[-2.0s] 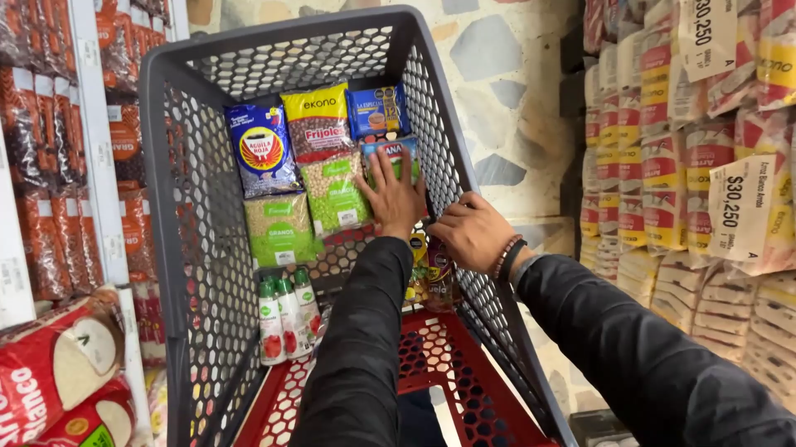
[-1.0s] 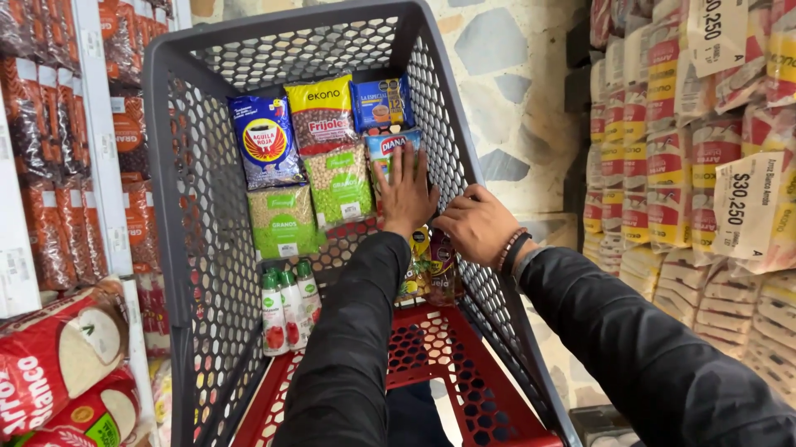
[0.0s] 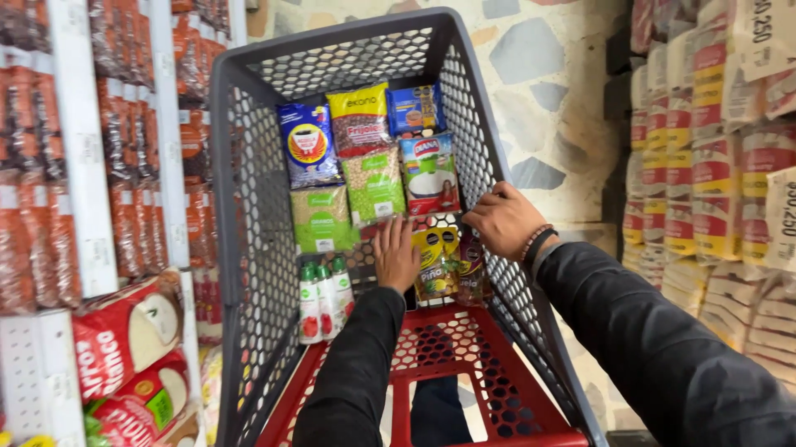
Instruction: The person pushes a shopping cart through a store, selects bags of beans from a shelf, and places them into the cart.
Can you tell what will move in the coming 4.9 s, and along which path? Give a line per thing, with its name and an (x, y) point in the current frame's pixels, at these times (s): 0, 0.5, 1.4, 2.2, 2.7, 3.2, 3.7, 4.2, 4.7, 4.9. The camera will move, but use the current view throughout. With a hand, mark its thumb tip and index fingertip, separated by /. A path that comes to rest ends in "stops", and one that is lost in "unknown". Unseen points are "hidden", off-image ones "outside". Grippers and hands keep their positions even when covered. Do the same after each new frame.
grey and red shopping cart: (377, 233) (377, 233) (377, 233) (377, 233) (377, 233) (384, 236) (396, 268) (415, 288) (428, 293) (430, 293)
left hand: (417, 246)/(411, 223) (406, 297)/(399, 294) (353, 334)/(347, 314) outside outside outside outside outside outside outside
right hand: (477, 224)/(478, 225) (477, 232)/(478, 235) (474, 276)/(466, 268) outside outside outside outside outside outside outside

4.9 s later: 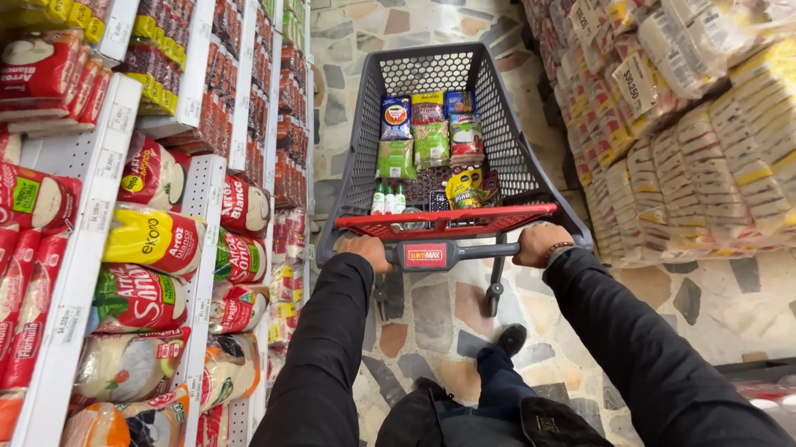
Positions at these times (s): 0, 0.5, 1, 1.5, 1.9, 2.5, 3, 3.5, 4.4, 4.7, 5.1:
grey and red shopping cart: (435, 161) (434, 147) (441, 120) (448, 92) (438, 68) (407, 17) outside outside outside outside outside
left hand: (390, 263)/(376, 264) (382, 239)/(373, 239) (391, 190)/(380, 193) (404, 157)/(396, 160) (400, 129)/(393, 134) (382, 64)/(374, 70) (366, 20)/(357, 26) outside outside outside outside
right hand: (512, 258)/(524, 252) (509, 234)/(517, 231) (510, 194)/(518, 194) (523, 150)/(531, 151) (516, 111)/(522, 114) (481, 44)/(487, 46) outside/(461, 0) outside outside outside outside

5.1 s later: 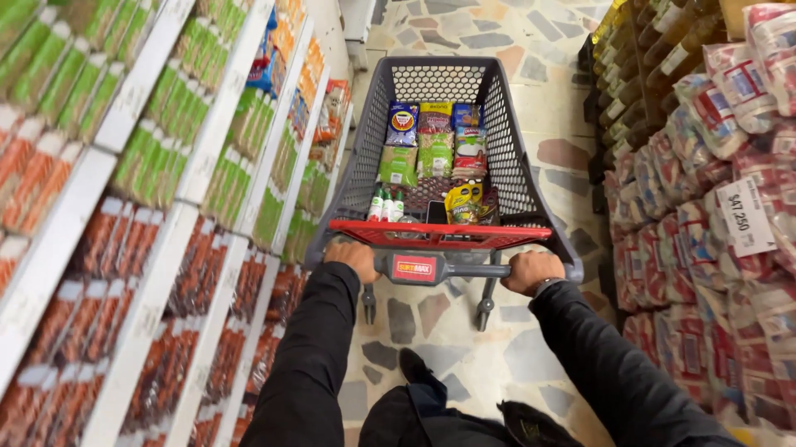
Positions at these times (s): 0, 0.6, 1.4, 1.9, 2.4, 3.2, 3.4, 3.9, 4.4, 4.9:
grey and red shopping cart: (437, 169) (441, 134) (441, 112) (440, 111) (441, 106) (397, 189) stops
left hand: (378, 271)/(364, 268) (383, 195)/(373, 196) (393, 162)/(383, 165) (394, 159)/(386, 161) (385, 147)/(370, 125) (310, 283)/(281, 279) (312, 370)/(277, 373) outside outside outside
right hand: (504, 279)/(514, 275) (502, 204)/(510, 203) (508, 169)/(514, 171) (505, 168)/(511, 164) (494, 141)/(490, 126) (374, 173)/(360, 165) (355, 218)/(341, 218) (394, 433)/(377, 430) outside outside

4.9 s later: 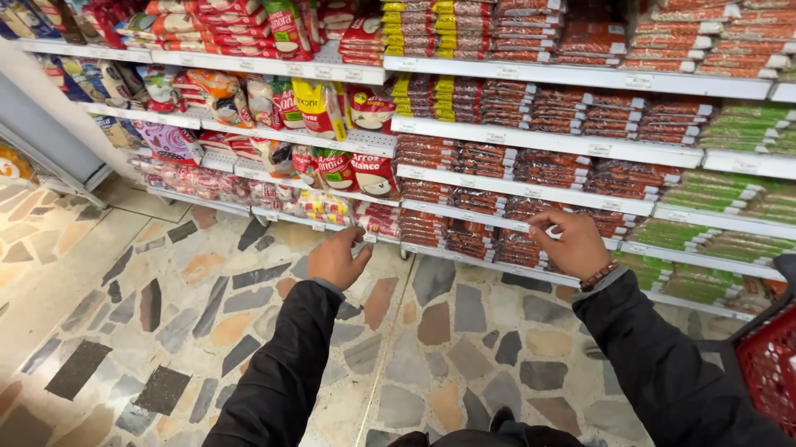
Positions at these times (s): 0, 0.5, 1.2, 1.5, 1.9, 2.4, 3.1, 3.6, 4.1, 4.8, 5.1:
yellow and red Ekono bag of red beans: hidden hidden (458, 84) (458, 84) (458, 84) (458, 84) (452, 82) (450, 85) (446, 86) (446, 102) (467, 82)
left hand: (370, 249)/(362, 235) (383, 195)/(379, 189) (425, 113)/(419, 110) (431, 89)/(429, 89) (435, 70)/(437, 77) (435, 73)/(438, 78) (436, 76)/(436, 84) (442, 76)/(441, 87) (437, 70)/(436, 84) (443, 87)/(434, 95) (469, 62)/(458, 66)
right hand: (532, 232)/(530, 224) (531, 190)/(529, 182) (532, 111)/(529, 107) (521, 89)/(520, 85) (507, 85)/(505, 84) (503, 95)/(502, 97) (506, 94)/(504, 95) (509, 103)/(507, 103) (500, 108)/(499, 107) (487, 118)/(486, 117) (507, 93)/(505, 91)

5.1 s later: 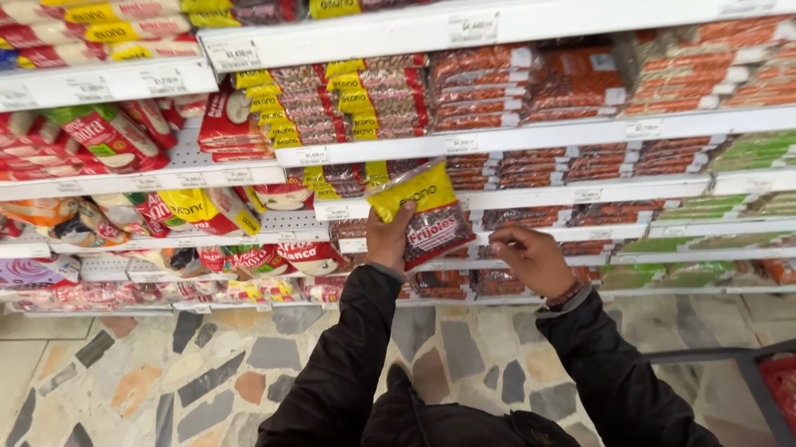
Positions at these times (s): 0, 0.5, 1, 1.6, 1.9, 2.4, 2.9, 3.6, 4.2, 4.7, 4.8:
yellow and red Ekono bag of red beans: (420, 215) (610, 232) (666, 302) (551, 345) (570, 392) outside outside outside outside outside outside
left hand: (421, 201)/(400, 194) (640, 249)/(596, 191) (702, 324)/(664, 261) (488, 315)/(534, 293) (526, 363)/(568, 354) outside outside outside outside unknown
right hand: (497, 247)/(491, 241) (758, 271)/(696, 201) (730, 350)/(757, 282) (585, 395)/(633, 344) outside/(650, 420) outside outside outside outside unknown

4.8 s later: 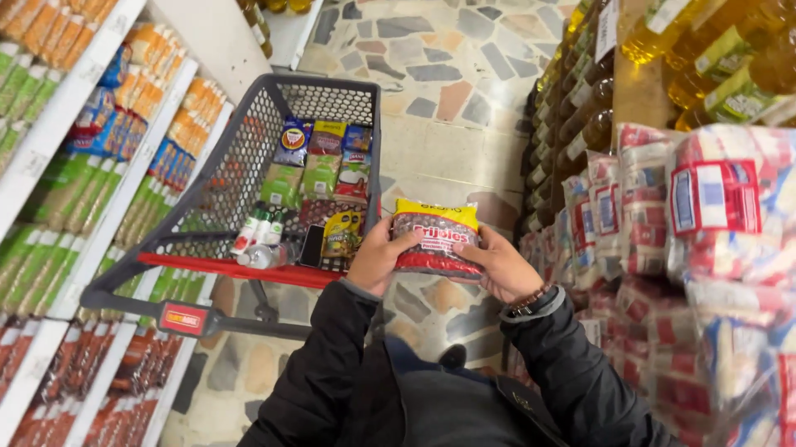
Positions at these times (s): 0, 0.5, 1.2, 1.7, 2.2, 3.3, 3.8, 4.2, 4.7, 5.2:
yellow and red Ekono bag of red beans: (435, 238) (426, 144) (379, 29) (358, 18) (289, 37) (219, 310) (240, 315) (219, 297) (220, 294) (203, 297)
left hand: (425, 231)/(417, 220) (419, 151)/(402, 132) (367, 37)/(346, 31) (332, 48)/(331, 44) (281, 77)/(288, 80) (217, 313)/(212, 325) (229, 319)/(220, 330) (217, 298)/(214, 310) (220, 309)/(204, 316) (211, 275)/(191, 281)
right hand: (455, 245)/(456, 230) (439, 156)/(443, 127) (398, 42)/(391, 13) (377, 12)/outside (297, 32)/(284, 8) (236, 298)/(239, 284) (229, 270)/(222, 273) (224, 275)/(213, 281) (225, 271)/(224, 274) (223, 273)/(229, 272)

